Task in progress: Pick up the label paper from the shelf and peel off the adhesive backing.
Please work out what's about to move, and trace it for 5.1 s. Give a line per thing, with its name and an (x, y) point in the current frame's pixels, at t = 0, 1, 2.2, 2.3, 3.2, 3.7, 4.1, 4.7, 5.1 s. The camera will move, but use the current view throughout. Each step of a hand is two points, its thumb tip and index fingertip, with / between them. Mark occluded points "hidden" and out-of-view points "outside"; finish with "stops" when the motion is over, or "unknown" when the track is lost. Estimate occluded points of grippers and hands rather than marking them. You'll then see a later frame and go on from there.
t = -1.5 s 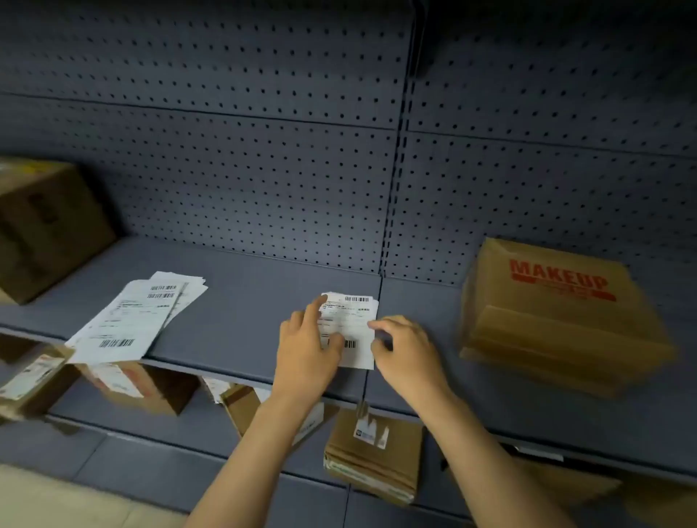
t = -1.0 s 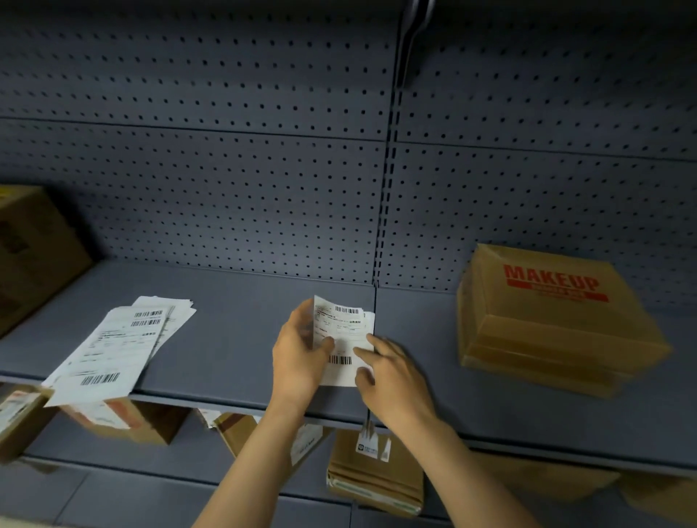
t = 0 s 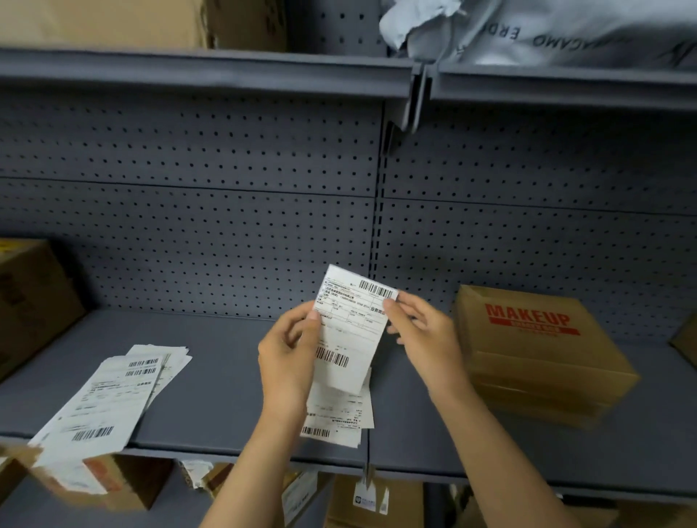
white printed shipping label: (351, 328) (414, 288) (436, 285) (434, 287) (423, 332) (433, 296) (409, 288) (361, 253) (346, 237)
translucent white backing sheet: hidden hidden hidden hidden hidden (420, 282) (414, 275) (443, 266) (458, 269)
left hand: (313, 313)/(318, 306) (420, 283)/(431, 272) (432, 287)/(442, 277) (440, 291)/(445, 276) (423, 288)/(440, 281) (386, 271)/(401, 278) (348, 263)/(365, 267) (295, 249)/(312, 248) (264, 231)/(281, 232)
right hand: (387, 303)/(386, 295) (431, 283)/(417, 283) (443, 279)/(425, 285) (445, 279)/(426, 286) (435, 292)/(429, 297) (433, 294)/(435, 303) (457, 295)/(452, 300) (503, 289)/(487, 287) (551, 282)/(528, 278)

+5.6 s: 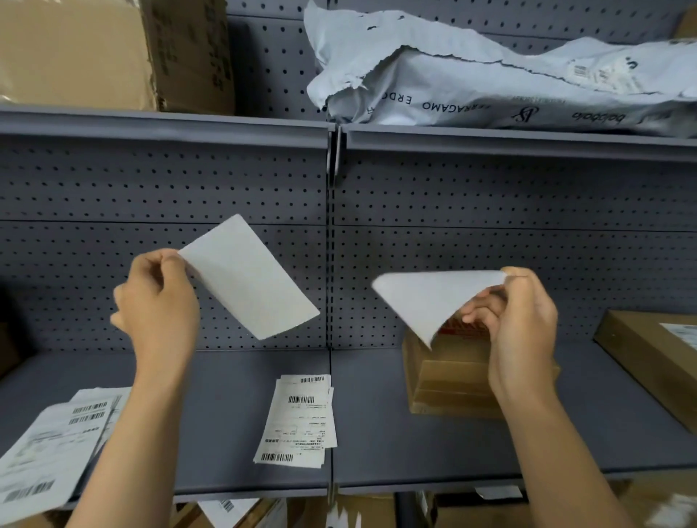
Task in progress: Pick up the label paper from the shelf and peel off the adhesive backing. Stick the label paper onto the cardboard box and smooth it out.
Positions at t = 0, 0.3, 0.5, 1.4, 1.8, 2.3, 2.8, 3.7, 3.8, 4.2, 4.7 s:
white printed shipping label: (249, 277) (271, 302) (267, 320) (259, 342) (264, 315) (272, 307) (342, 288) (490, 285) (494, 288) (489, 301) (480, 323)
translucent white backing sheet: (430, 298) (396, 361) (366, 402) (308, 413) (295, 401) stops
left hand: (162, 262)/(184, 260) (192, 266)/(214, 268) (213, 277)/(232, 281) (217, 302)/(235, 303) (230, 280)/(247, 280) (241, 279)/(262, 283) (310, 286)/(315, 287) (461, 275)/(461, 289) (466, 279)/(465, 295) (461, 291)/(458, 301) (457, 312)/(450, 323)
right hand: (506, 284)/(491, 281) (438, 311)/(418, 316) (391, 341)/(375, 355) (318, 354)/(315, 358) (256, 337)/(278, 327) (300, 304)/(305, 310) (385, 286)/(384, 292) (523, 272)/(514, 281) (524, 274)/(517, 280) (514, 290)/(515, 297) (504, 311)/(502, 324)

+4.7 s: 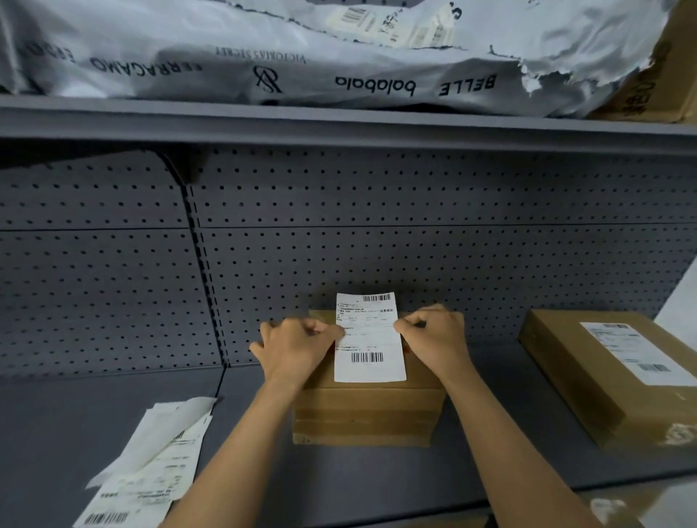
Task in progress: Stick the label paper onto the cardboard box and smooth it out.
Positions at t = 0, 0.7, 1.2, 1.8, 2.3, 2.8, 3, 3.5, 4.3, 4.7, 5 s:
left hand: (342, 326)/(334, 340) (348, 331)/(339, 337) (345, 337)/(334, 342) (355, 322)/(364, 304) (345, 328)/(346, 314) (353, 335)/(358, 328) (342, 335)/(348, 325) (353, 346)/(359, 351) (352, 348)/(339, 315) (338, 354)/(322, 321) (352, 355)/(336, 326)
right hand: (399, 322)/(397, 336) (399, 333)/(400, 343) (400, 334)/(403, 345) (366, 321)/(360, 309) (389, 328)/(385, 319) (367, 338)/(364, 322) (390, 333)/(381, 325) (367, 348)/(359, 346) (359, 351)/(372, 330) (397, 353)/(405, 339) (364, 356)/(381, 325)

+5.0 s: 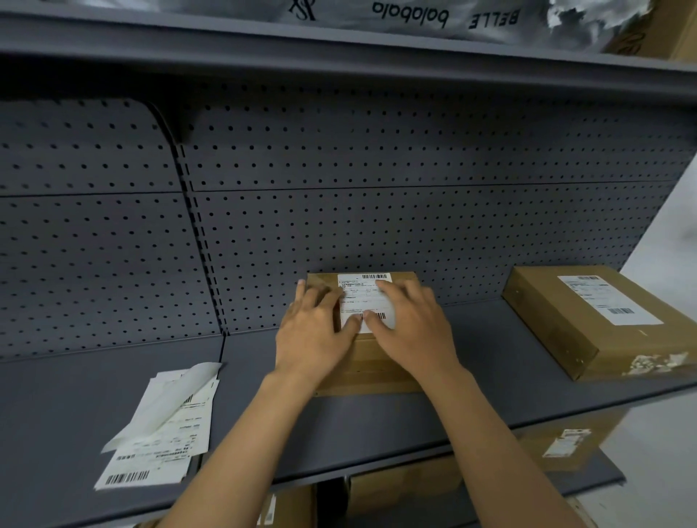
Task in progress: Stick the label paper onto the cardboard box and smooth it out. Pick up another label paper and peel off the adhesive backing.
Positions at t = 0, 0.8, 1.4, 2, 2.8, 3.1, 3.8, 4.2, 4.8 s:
translucent white backing sheet: (163, 404) (163, 404) (163, 404) (129, 375) (25, 374) (23, 369) outside outside hidden
left hand: (357, 311)/(338, 286) (332, 319)/(317, 294) (190, 350)/(177, 328) (142, 374)/(137, 360) (51, 358)/(34, 338) (55, 351)/(49, 353) outside outside unknown
right hand: (369, 312)/(382, 283) (399, 314)/(408, 293) (319, 297)/(317, 288) (228, 332)/(224, 323) (85, 364)/(83, 363) (98, 341)/(93, 329) outside outside unknown

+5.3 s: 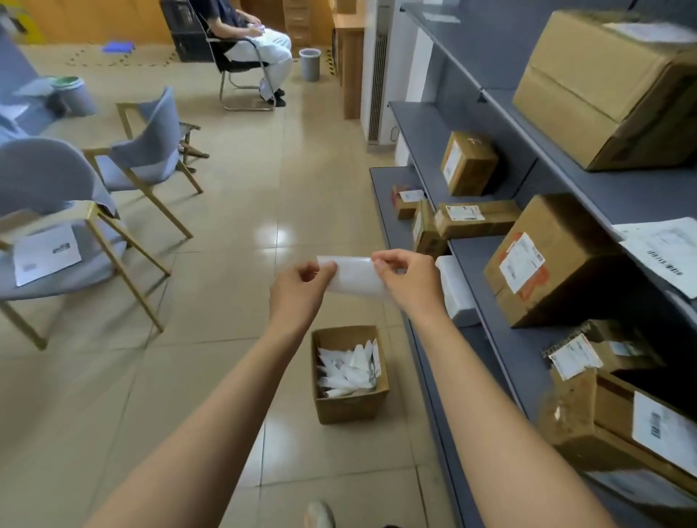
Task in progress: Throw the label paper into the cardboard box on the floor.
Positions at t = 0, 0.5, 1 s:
translucent white backing sheet: (353, 275) (343, 297) (335, 327)
left hand: (330, 262)/(330, 283) (327, 287)/(327, 302) (320, 319)/(320, 335)
right hand: (378, 259)/(373, 256) (361, 286)/(362, 281) (349, 320)/(348, 320)

